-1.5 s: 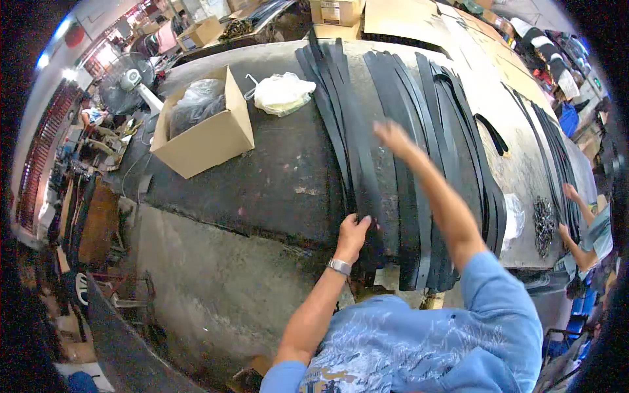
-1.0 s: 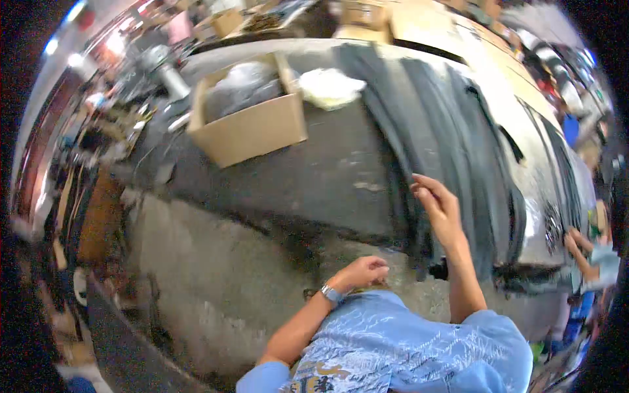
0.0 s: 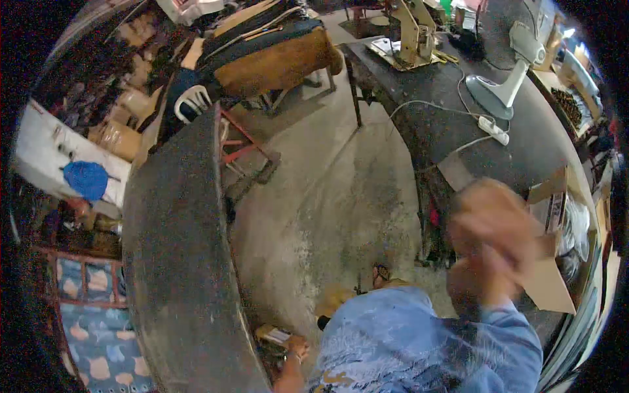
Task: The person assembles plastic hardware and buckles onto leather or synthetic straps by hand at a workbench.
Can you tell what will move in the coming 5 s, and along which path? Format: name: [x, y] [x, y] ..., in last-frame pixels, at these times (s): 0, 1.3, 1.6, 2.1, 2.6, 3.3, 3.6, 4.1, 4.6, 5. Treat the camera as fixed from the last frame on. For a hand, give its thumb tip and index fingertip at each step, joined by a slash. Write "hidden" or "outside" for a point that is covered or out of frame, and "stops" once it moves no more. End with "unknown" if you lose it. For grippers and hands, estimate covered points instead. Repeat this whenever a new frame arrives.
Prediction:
left hand: [314, 327]/[316, 328] [247, 40]/[250, 43] outside [300, 12]/[298, 12] [314, 27]/[304, 28] [316, 26]/[307, 26] [333, 3]/[330, 7] outside outside outside
right hand: [451, 266]/[444, 239] [296, 71]/[296, 69] [301, 45]/[303, 46] [344, 40]/[348, 42] [400, 55]/[401, 56] [363, 19]/[365, 22] [365, 14]/[366, 16] outside outside outside

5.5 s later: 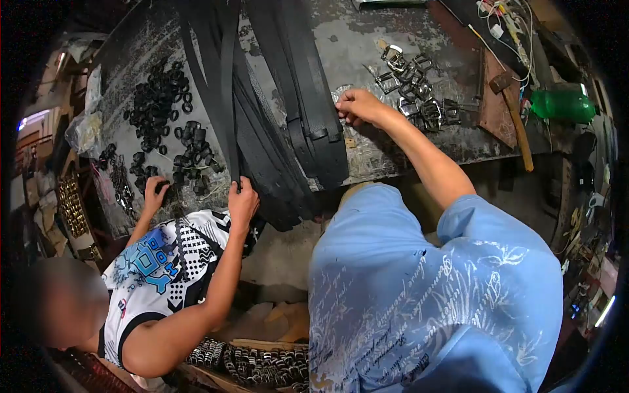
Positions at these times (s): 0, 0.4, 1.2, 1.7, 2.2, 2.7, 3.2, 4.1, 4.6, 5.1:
black strap with keeper loop: [313, 65] [312, 64] [316, 64] [316, 59] [318, 38] [316, 52] [315, 57] hidden hidden hidden
left hand: [232, 184]/[233, 185] [232, 187]/[233, 185] [234, 187]/[233, 181] [233, 185]/[233, 180] [315, 253]/[308, 249] [317, 237]/[309, 232] [317, 246]/[308, 239] [309, 276]/[295, 217] [319, 271]/[310, 225] [340, 274]/[337, 240]
right hand: [336, 105]/[338, 109] [333, 121]/[339, 120] [338, 122]/[342, 121] [338, 122]/[344, 120] [345, 110]/[342, 107] [316, 121]/[318, 118] [315, 121]/[319, 120] [317, 245]/[306, 241] [324, 265]/[313, 261] [325, 275]/[320, 255]

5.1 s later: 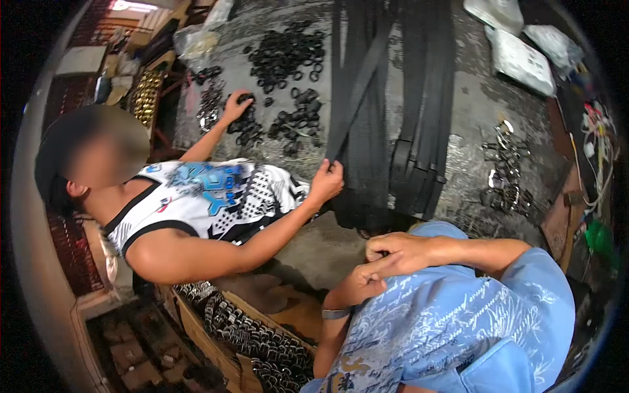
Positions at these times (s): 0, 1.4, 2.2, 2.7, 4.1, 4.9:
long black strap: hidden hidden [403, 89] [396, 94] [385, 106] [391, 105]
left hand: [387, 284]/[398, 256] [373, 284]/[385, 258] [375, 278]/[384, 241] [378, 245]/[383, 222] [375, 249]/[377, 234] [370, 247]/[372, 233]
right hand: [375, 279]/[379, 261] [362, 278]/[366, 263] [400, 128]/[407, 103] [397, 117]/[391, 119] [374, 195]/[385, 198] [376, 171]/[386, 172]

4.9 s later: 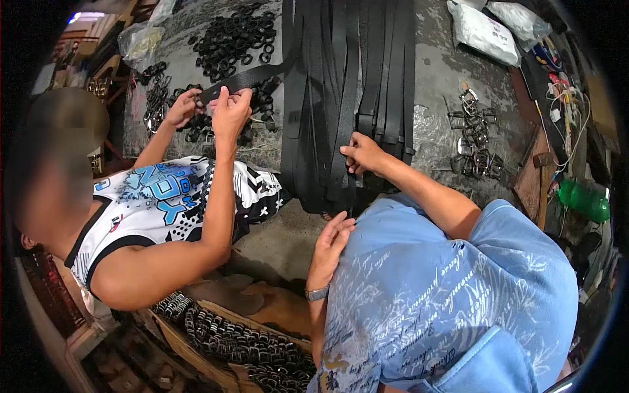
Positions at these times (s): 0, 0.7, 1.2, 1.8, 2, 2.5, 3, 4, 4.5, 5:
long black strap: [351, 79] [350, 68] [350, 66] [351, 67] [351, 67] [344, 92] [353, 79] hidden hidden hidden
left hand: [347, 230]/[346, 215] [345, 223]/[344, 208] [343, 223]/[341, 208] [344, 224]/[343, 209] [345, 223]/[343, 208] [345, 224]/[343, 209] [390, 260]/[400, 245] [396, 250]/[394, 245] [401, 253]/[393, 249] [403, 257]/[400, 250]
right hand: [341, 149]/[350, 149] [339, 146]/[350, 148] [340, 146]/[351, 147] [340, 146]/[351, 146] [340, 146]/[351, 146] [351, 193]/[357, 198] [336, 176]/[331, 166] stops

